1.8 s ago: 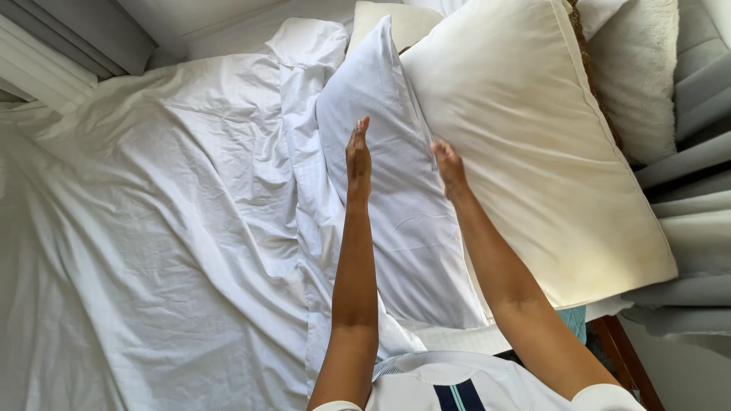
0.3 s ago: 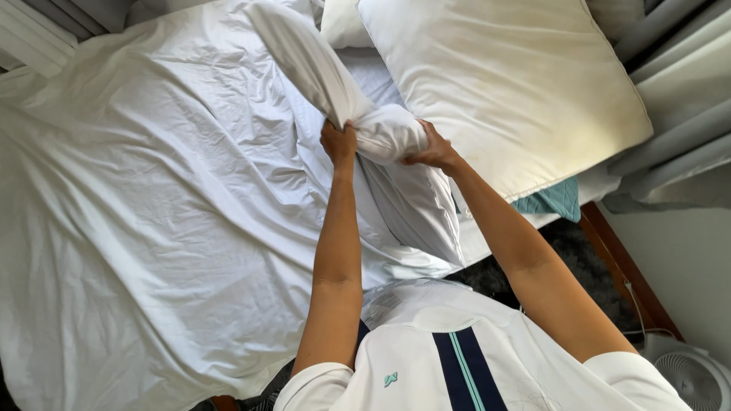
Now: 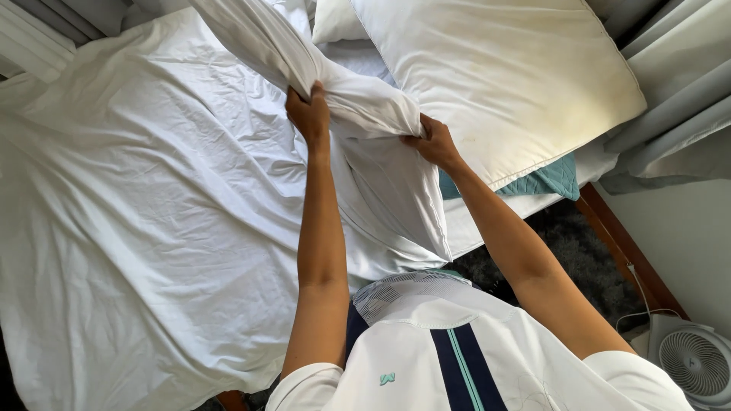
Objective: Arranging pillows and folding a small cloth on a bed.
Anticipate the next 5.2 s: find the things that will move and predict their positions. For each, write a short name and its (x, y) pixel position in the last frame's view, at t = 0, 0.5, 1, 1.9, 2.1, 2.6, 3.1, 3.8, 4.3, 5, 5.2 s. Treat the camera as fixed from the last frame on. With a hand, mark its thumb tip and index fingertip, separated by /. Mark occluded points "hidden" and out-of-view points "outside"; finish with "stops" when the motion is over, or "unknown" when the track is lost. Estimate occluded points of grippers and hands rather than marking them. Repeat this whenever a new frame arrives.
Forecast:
white pillow: (356, 126) (368, 149) (384, 120) (512, 197) (518, 204) (505, 233) (520, 350) outside outside stops
left hand: (316, 82)/(308, 83) (316, 50)/(315, 68) (381, 74)/(374, 99) (422, 168)/(427, 159) (458, 189)/(463, 182) (466, 214)/(472, 219) (482, 296)/(490, 299) outside/(545, 398) outside outside/(632, 402) (609, 363)/(613, 338)
right hand: (396, 140)/(405, 114) (393, 159)/(443, 80) (406, 148)/(426, 130) (562, 235)/(597, 260) (568, 284)/(605, 265) (516, 369)/(579, 374) outside outside outside outside outside

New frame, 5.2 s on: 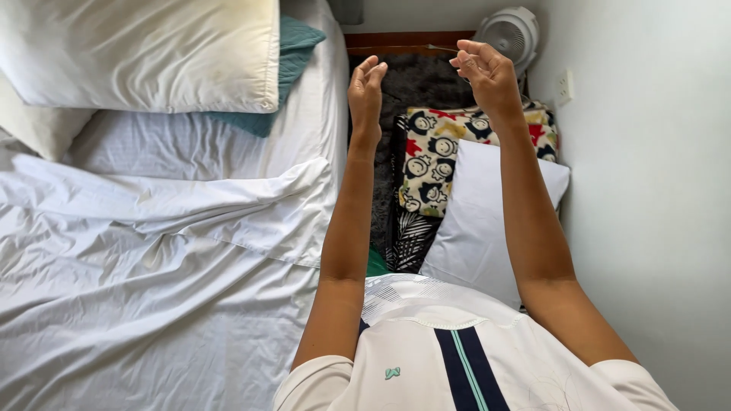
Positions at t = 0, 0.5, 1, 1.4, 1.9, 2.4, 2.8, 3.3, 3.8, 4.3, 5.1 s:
large cream pillow: (148, 48) (148, 48) (148, 48) (148, 48) (148, 48) (148, 48) (169, 24) (169, 43) (170, 77) (169, 94) (165, 104)
left hand: (382, 66)/(378, 57) (252, 36)/(247, 29) (149, 57)/(142, 59) (82, 62)/(86, 62) (39, 13)/(47, 5) outside outside outside (101, 79)/(78, 63) (120, 117)/(109, 102) (133, 95)/(118, 72)
right hand: (461, 53)/(457, 43) outside outside outside outside outside outside (129, 42)/(94, 5) (142, 81)/(131, 62) (193, 87)/(176, 39) (235, 71)/(250, 70)

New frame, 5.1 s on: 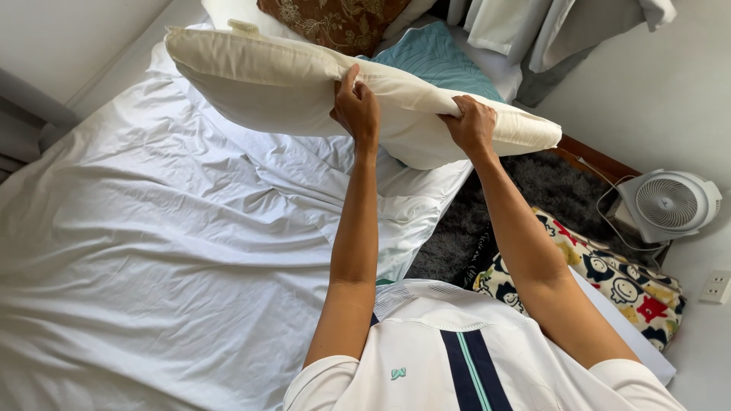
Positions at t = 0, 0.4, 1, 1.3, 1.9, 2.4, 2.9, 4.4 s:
large cream pillow: (365, 103) (393, 110) (525, 240) (566, 301) outside (576, 386) stops
left hand: (358, 89)/(359, 65) (406, 82)/(409, 53) (541, 176)/(559, 156) (624, 252)/(653, 241) (708, 382)/outside outside (696, 360)/(705, 356) (537, 109)/(545, 95)
right hand: (440, 109)/(451, 115) (495, 134)/(503, 137) (617, 267)/(623, 282) (663, 366)/(662, 382) outside outside outside (681, 157)/(651, 133)

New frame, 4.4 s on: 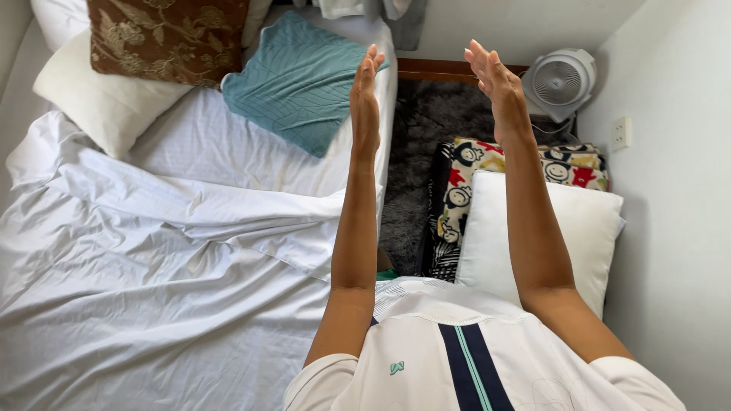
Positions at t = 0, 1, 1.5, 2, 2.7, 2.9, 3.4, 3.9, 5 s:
teal quilted cushion: (299, 82) (299, 82) (299, 82) (299, 82) (299, 82) (302, 75) (278, 48) outside (297, 104)
left hand: (368, 64)/(374, 47) (207, 84)/(211, 76) (221, 42)/(217, 43) (232, 40)/(223, 48) (263, 111)/(256, 122) (268, 114)/(262, 132) (273, 68)/(252, 76) outside (281, 76)/(271, 80)
right hand: (493, 55)/(471, 42) (284, 16)/(276, 22) outside outside (327, 43)/(345, 39) (326, 47)/(348, 40) (292, 25)/(291, 22) outside (297, 75)/(294, 65)

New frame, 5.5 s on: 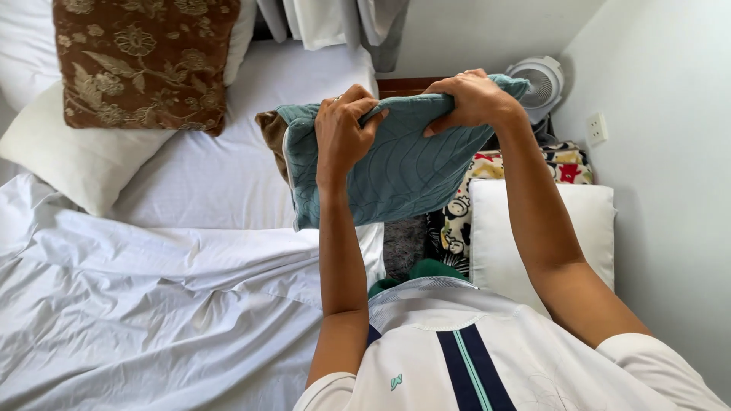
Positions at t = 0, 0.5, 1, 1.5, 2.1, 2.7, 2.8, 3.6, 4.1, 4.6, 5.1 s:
teal quilted cushion: (391, 154) (466, 151) (558, 202) (590, 251) (616, 261) (528, 287) (528, 287) (528, 287) (528, 287) (528, 287) hidden
left hand: (385, 108)/(381, 113) (488, 110)/(483, 111) (623, 160)/(612, 162) (697, 217)/(692, 210) (659, 239)/(659, 234) (578, 253)/(576, 246) (577, 249)/(572, 241) (530, 117)/(530, 96) (422, 65)/(421, 49) (269, 46)/(276, 32) (182, 67)/(187, 53)
right hand: (426, 137)/(422, 104) (520, 127)/(528, 124) (652, 190)/(655, 184) (715, 256)/(724, 253) (710, 291)/(706, 285) (650, 265)/(654, 248) (655, 259)/(659, 242) (711, 146)/(652, 121) (586, 53)/(538, 41) outside outside

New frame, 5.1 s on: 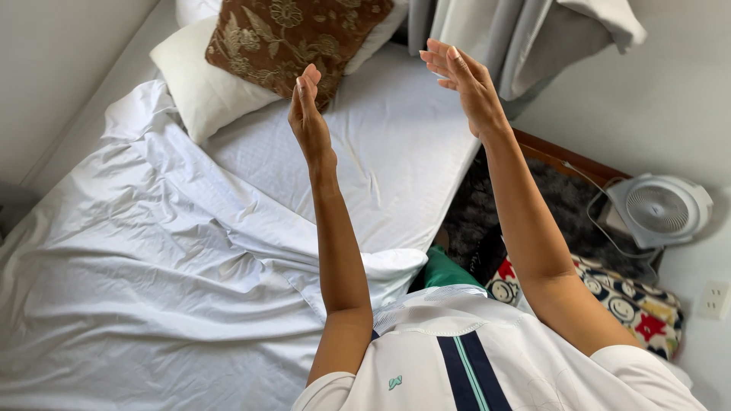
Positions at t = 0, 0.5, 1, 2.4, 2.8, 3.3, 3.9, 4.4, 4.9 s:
brown floral cushion: (297, 40) (297, 40) (297, 40) (283, 31) (276, 37) (356, 122) (359, 138) (368, 138) (371, 140)
left hand: (298, 82)/(311, 65) (276, 56)/(282, 53) (269, 39)/(277, 41) (248, 33)/(250, 38) (223, 33)/(215, 48) (260, 85)/(249, 94) (321, 126)/(294, 137) (358, 175)/(315, 142) (356, 179)/(315, 151)
right hand: (452, 50)/(429, 41) outside outside (311, 44)/(321, 26) (306, 51)/(307, 42) (341, 98)/(326, 108) (358, 132)/(339, 125) (391, 140)/(384, 126) (411, 96)/(445, 53)

